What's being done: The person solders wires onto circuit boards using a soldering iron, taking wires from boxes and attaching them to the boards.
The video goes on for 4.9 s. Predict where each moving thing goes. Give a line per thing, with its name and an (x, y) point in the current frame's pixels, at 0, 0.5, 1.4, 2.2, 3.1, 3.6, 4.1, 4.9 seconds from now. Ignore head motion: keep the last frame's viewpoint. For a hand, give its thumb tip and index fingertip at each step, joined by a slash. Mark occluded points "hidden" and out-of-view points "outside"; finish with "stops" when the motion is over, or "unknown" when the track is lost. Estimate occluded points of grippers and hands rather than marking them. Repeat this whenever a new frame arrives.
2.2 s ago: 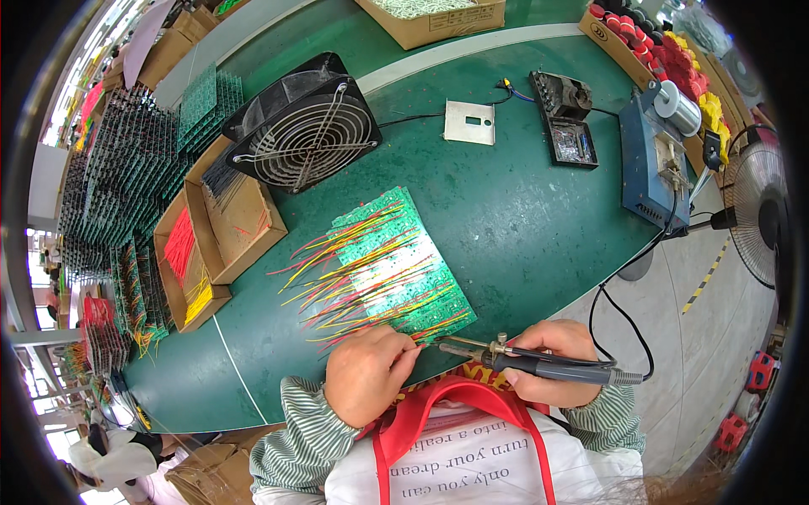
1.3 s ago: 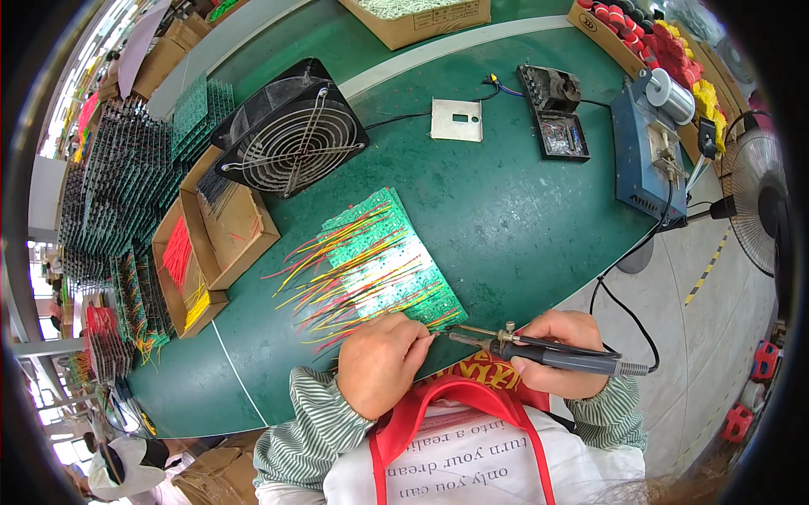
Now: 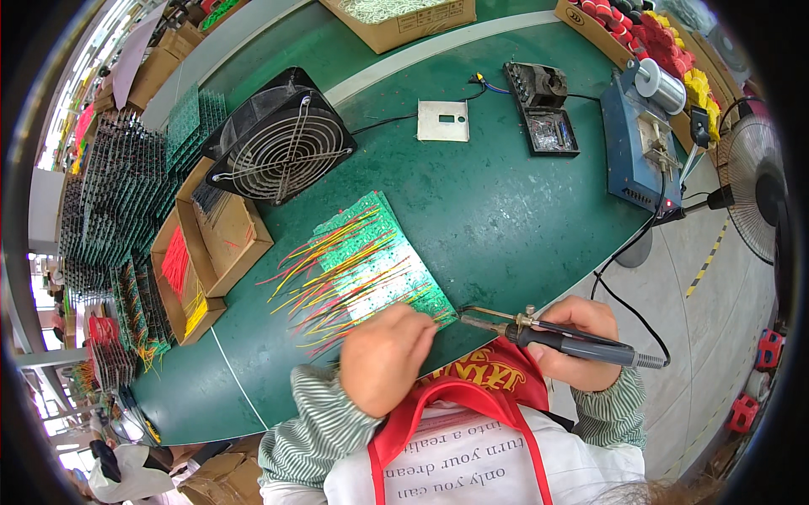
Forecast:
soldering iron: (561, 341) (529, 331) (522, 326) (536, 305) (552, 316) (544, 316) (554, 306) (530, 283)
circuit board with red and yellow wires: (379, 268) (379, 268) (379, 268) (379, 268) (379, 268) (379, 268) (379, 268) (294, 336)
left hand: (424, 331)/(422, 326) (400, 316)/(394, 313) (402, 318)/(396, 314) (248, 230)/(242, 229) (408, 312)/(403, 308) (416, 312)/(410, 309) (413, 312)/(408, 305) (233, 342)/(215, 325)
right hand: (531, 348)/(545, 331) (497, 338)/(510, 321) (491, 336)/(505, 317) (507, 312)/(520, 298) (518, 322)/(532, 305) (512, 322)/(525, 308) (519, 312)/(530, 294) (493, 283)/(504, 265)

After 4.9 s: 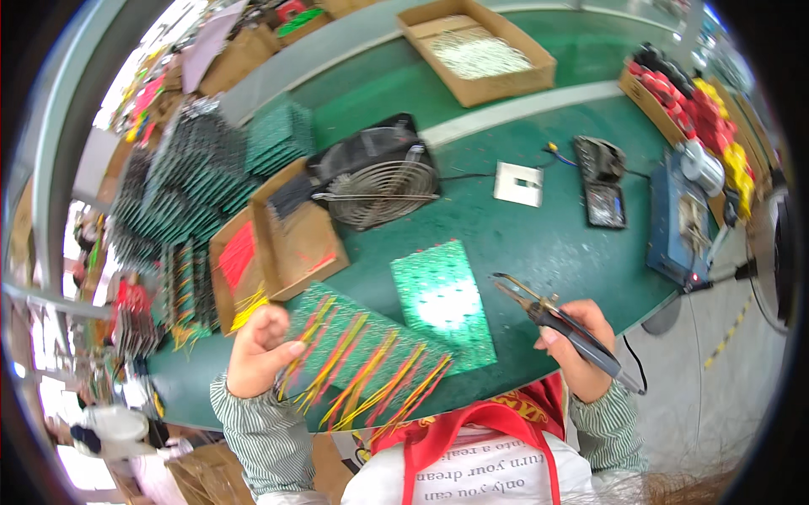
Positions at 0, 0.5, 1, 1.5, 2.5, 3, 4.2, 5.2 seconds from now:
soldering iron: (575, 337) (553, 328) (544, 325) (528, 324) (500, 322) (469, 336) (530, 325) (510, 307)
circuit board with red and yellow wires: (360, 353) (206, 391) (201, 384) (204, 392) stops
green circuit board panel: (444, 304) (444, 304) (444, 304) (444, 304) (444, 304) (446, 313) (459, 322) (459, 322)
bunch of red wires: hidden hidden hidden hidden (247, 240) (244, 245) (394, 294) (403, 287)
left hand: (297, 347)/(282, 328) (193, 419)/(204, 425) (216, 399)/(208, 397) (253, 300)/(252, 292) (249, 250)/(248, 247) (240, 246)/(241, 242) (404, 299)/(401, 291) (417, 294)/(407, 287)
right hand: (545, 334)/(556, 320) (530, 331)/(541, 316) (521, 329)/(532, 313) (504, 328)/(519, 310) (481, 328)/(493, 304) (456, 346)/(456, 322) (500, 330)/(512, 305) (477, 310)/(488, 296)

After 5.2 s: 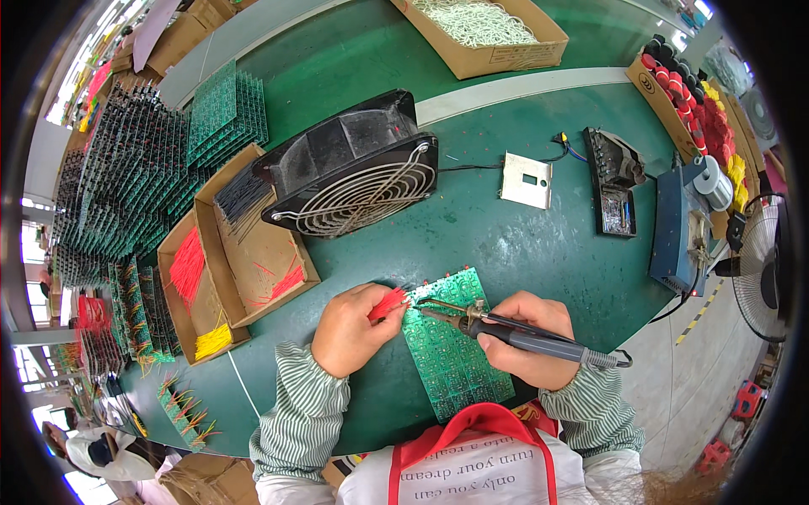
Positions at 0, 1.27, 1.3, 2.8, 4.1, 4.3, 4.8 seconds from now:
soldering iron: (521, 338) (524, 340) (523, 340) (546, 339) (565, 331) stops
bunch of red wires: (387, 304) (388, 310) (388, 310) (401, 304) (421, 299) stops
left hand: (404, 312)/(391, 303) (401, 315)/(391, 306) (401, 315)/(391, 307) (409, 309)/(401, 302) (429, 304)/(421, 295) (437, 301)/(427, 294) (435, 300)/(424, 295)
right hand: (483, 342)/(495, 325) (488, 344)/(498, 326) (487, 344)/(498, 326) (511, 340)/(523, 322) (530, 331)/(540, 315) stops

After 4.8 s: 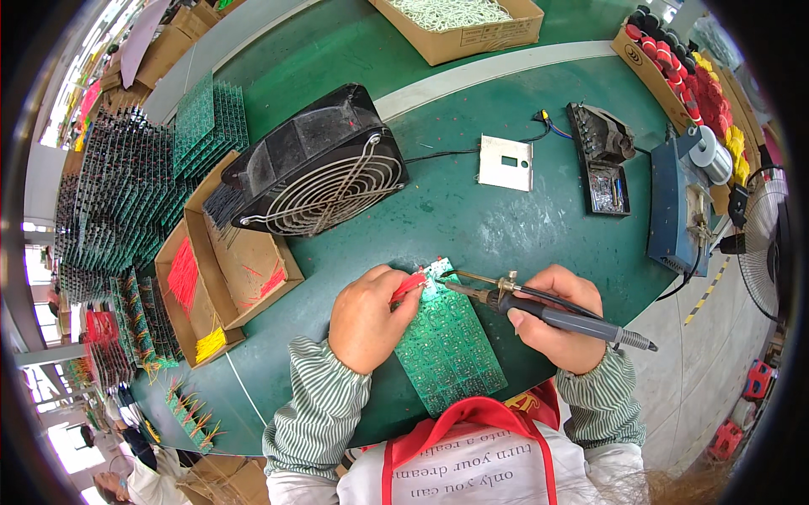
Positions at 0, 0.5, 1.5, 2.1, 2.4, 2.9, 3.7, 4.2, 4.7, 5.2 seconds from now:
soldering iron: (552, 316) (569, 312) (569, 308) (562, 342) (521, 359) (514, 356) (540, 354) (534, 350) (541, 351) (560, 349)
bunch of red wires: (408, 287) (428, 279) (429, 274) (317, 289) (379, 330) (383, 331) (399, 327) (399, 325) (394, 325) (417, 318)
left hand: (417, 291)/(407, 286) (430, 284)/(422, 277) (438, 280)/(427, 275) (335, 293)/(327, 289) (390, 338)/(384, 330) (392, 341)/(387, 331) (407, 332)/(398, 325) (409, 330)/(399, 325) (396, 327)/(388, 323) (419, 325)/(413, 316)
right hand: (515, 318)/(526, 299) (532, 312)/(543, 296) (530, 309)/(542, 293) (523, 344)/(537, 327) (485, 363)/(498, 346) (479, 360)/(491, 343) (505, 357)/(517, 340) (499, 354)/(509, 337) (509, 354)/(521, 338) (524, 351)/(536, 334)

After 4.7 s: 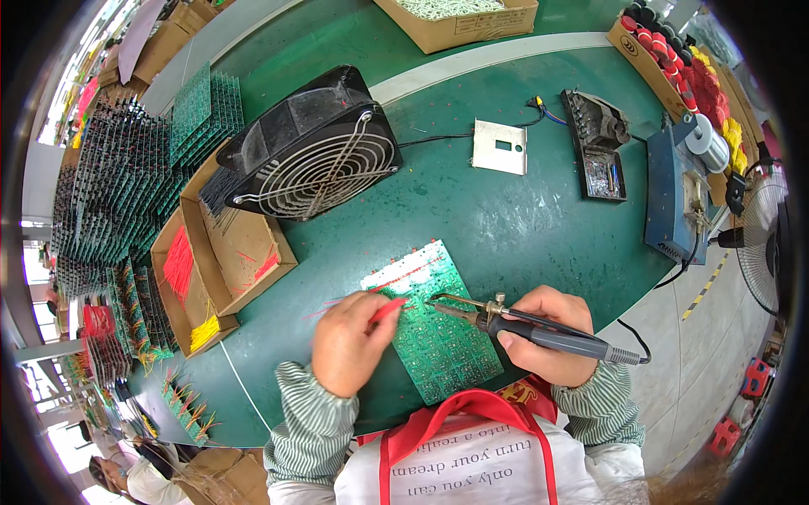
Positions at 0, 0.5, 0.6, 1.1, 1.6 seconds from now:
soldering iron: (537, 335) (556, 333) (556, 332) (553, 327) (570, 328)
bunch of red wires: (387, 311) (409, 303) (413, 298) (416, 298) (371, 292)
left hand: (389, 313)/(380, 308) (412, 309)/(405, 301) (421, 307)/(413, 299) (424, 305)/(415, 300) (372, 291)/(366, 284)
right hand: (504, 338)/(516, 321) (519, 335)/(531, 317) (522, 334)/(533, 315) (520, 330)/(531, 311) (536, 327)/(547, 313)

